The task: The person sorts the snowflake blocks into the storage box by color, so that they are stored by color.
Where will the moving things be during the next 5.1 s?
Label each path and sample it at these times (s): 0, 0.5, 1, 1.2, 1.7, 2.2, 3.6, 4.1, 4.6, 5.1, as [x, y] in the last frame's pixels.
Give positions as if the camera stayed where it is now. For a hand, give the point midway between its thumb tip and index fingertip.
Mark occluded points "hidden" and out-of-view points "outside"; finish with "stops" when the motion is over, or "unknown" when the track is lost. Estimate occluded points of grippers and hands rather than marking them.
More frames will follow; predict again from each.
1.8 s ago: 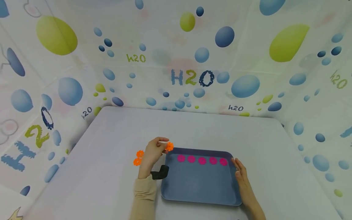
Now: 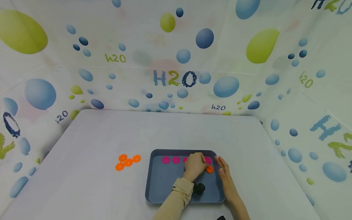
left hand: [202, 164] [190, 153] [168, 142] [152, 142] [137, 150] [132, 154] [131, 158] [134, 161] [133, 163] [132, 153]

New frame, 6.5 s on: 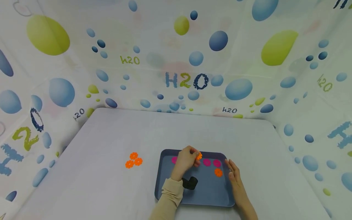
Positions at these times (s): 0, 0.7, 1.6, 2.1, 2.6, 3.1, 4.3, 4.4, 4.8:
orange snowflake block: [199, 157] [207, 169] stops
left hand: [194, 153] [204, 166] [203, 165] [177, 144] [147, 148] [137, 156] [135, 164] [135, 164] [135, 157]

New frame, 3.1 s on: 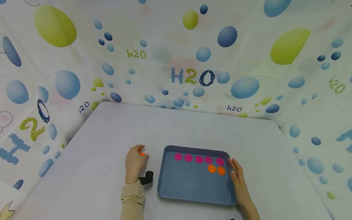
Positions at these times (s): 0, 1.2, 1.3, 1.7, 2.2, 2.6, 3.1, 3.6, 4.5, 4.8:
orange snowflake block: hidden [141, 156] [142, 157] [144, 153] [155, 146] [160, 142] [184, 147] [197, 154] [202, 168] [202, 168]
left hand: [141, 151] [138, 159] [138, 159] [139, 152] [150, 147] [154, 142] [178, 147] [191, 152] [196, 161] [195, 161]

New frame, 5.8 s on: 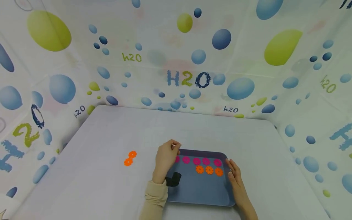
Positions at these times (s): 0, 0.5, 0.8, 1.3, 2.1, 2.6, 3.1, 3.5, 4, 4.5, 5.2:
orange snowflake block: [133, 155] [133, 154] [133, 154] [133, 154] [136, 155] [136, 156] [135, 153] [143, 149] [151, 145] [162, 142] [188, 155]
left hand: [176, 145] [146, 141] [142, 145] [129, 152] [130, 156] [132, 158] [133, 154] [139, 148] [146, 142] [158, 140] [181, 153]

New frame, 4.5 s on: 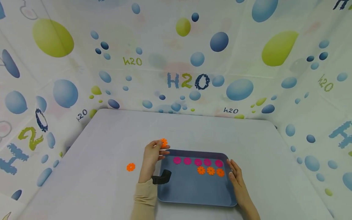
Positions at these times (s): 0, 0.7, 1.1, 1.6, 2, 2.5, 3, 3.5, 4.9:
orange snowflake block: [163, 143] [188, 156] [190, 162] [190, 168] stops
left hand: [159, 142] [182, 154] [184, 161] [183, 168] [182, 170] [177, 158] [158, 149] [144, 153] [124, 166]

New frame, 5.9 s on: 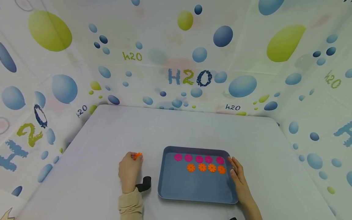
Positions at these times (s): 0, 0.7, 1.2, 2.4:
orange snowflake block: [137, 156] [153, 149] [170, 149] [181, 166]
left hand: [135, 156] [147, 147] [163, 146] [177, 157]

